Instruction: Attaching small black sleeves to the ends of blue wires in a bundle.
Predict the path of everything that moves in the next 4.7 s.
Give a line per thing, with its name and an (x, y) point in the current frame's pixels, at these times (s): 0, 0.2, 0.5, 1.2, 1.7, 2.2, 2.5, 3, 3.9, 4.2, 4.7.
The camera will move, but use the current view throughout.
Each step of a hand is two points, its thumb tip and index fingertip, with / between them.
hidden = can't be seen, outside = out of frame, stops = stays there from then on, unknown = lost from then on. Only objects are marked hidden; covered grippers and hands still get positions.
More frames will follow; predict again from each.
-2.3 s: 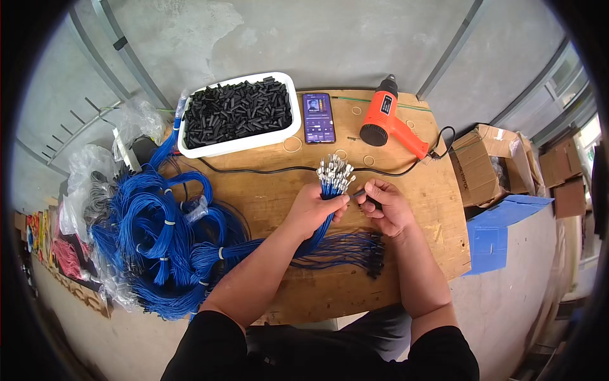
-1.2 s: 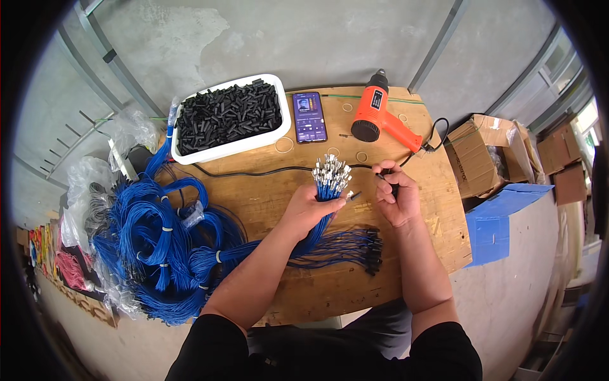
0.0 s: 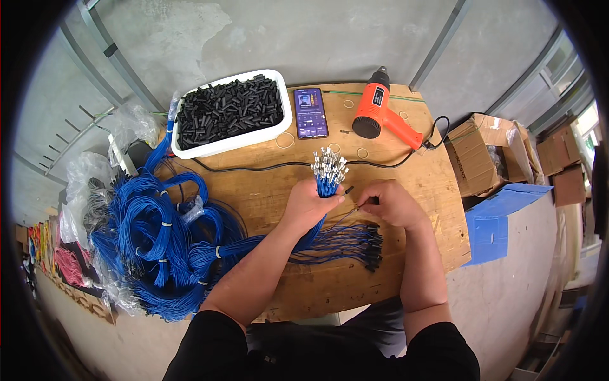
handful of small black sleeves: (373, 201) (374, 201) (376, 194) (372, 200) (375, 216) (379, 188) (378, 188) (385, 188) (376, 193) (376, 180) (379, 182)
left hand: (341, 199)/(337, 191) (343, 199)/(339, 191) (349, 199)/(344, 196) (343, 194)/(341, 190) (341, 191)/(339, 188) (346, 195)/(342, 199) (348, 200)/(342, 207) (344, 192)/(340, 199) (341, 190)/(338, 193) stops
right hand: (366, 209)/(364, 204) (366, 205)/(366, 202) (365, 201)/(367, 198) (358, 203)/(358, 196) (366, 223)/(365, 219) (358, 191)/(356, 186) (358, 190)/(360, 192) (380, 170)/(370, 165) (371, 174)/(364, 174) (363, 181)/(361, 174) (362, 181)/(360, 174)

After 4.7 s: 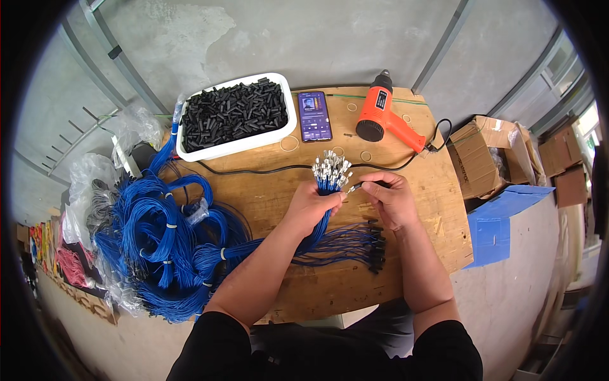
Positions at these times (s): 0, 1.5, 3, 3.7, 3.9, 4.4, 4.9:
handful of small black sleeves: (382, 185) (379, 197) (381, 185) (379, 189) (376, 190) (380, 192) (379, 197)
small black sleeve: (359, 185) (363, 189) (360, 208) stops
right hand: (365, 184)/(363, 177) (372, 178)/(366, 183) (365, 182)/(363, 183) (360, 189)/(362, 190) (359, 190)/(360, 191) (377, 176)/(365, 174) (370, 179)/(363, 171)

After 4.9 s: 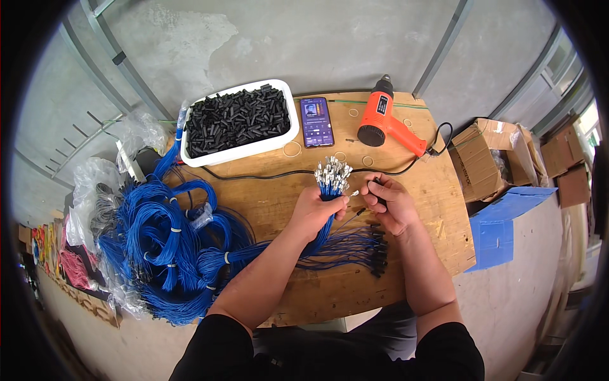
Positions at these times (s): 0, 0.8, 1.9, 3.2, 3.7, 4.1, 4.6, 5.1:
small black sleeve: hidden (360, 188) (358, 194) (360, 192) (361, 201) stops
right hand: (372, 183)/(365, 176) (365, 189)/(361, 183) (364, 188)/(364, 188) (373, 182)/(367, 185) (367, 187)/(364, 186) (361, 192)/(361, 191) (362, 192)/(363, 195) (383, 179)/(372, 171)

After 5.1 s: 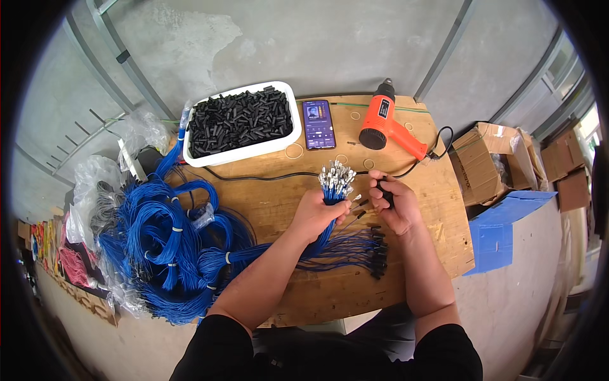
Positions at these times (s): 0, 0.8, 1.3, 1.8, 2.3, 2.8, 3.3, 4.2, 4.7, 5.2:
handful of small black sleeves: (387, 196) (381, 198) (384, 197) (377, 189) (380, 192) (384, 192) (385, 192) (379, 206) (388, 200) (380, 195)
right hand: (384, 181)/(373, 173) (382, 176)/(366, 179) (382, 177)/(375, 181) (367, 190)/(363, 184) (365, 192)/(364, 185) (368, 193)/(367, 188) (368, 192)/(367, 188) (371, 189)/(366, 192) (377, 183)/(374, 185) (364, 195)/(364, 193)

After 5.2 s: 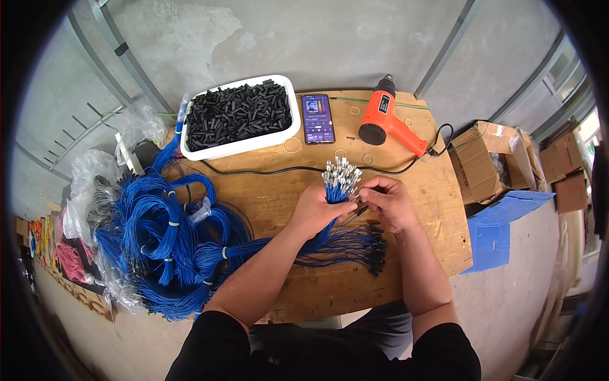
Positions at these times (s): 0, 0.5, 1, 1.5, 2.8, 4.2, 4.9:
right hand: (363, 191)/(363, 188) (379, 176)/(374, 177) (383, 174)/(379, 172) (384, 172)/(376, 174) (368, 185)/(364, 179) (374, 181)/(367, 185) (369, 186)/(364, 189)

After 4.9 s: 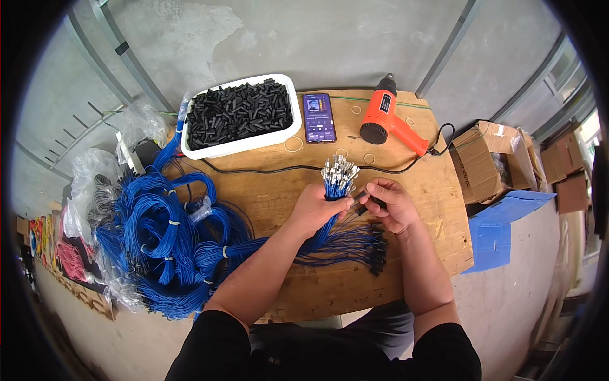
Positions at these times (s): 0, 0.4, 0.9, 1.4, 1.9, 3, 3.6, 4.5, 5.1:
handful of small black sleeves: (379, 202) (379, 204) (381, 191) (381, 191) (389, 193) (382, 188) (383, 188) (380, 201) (387, 198)
right hand: (370, 186)/(365, 189) (369, 188)/(366, 190) (365, 192)/(363, 188) (363, 193)/(366, 193) (384, 175)/(373, 165) (366, 188)/(364, 181) (366, 186)/(365, 185) (372, 184)/(365, 188) (375, 180)/(373, 181)

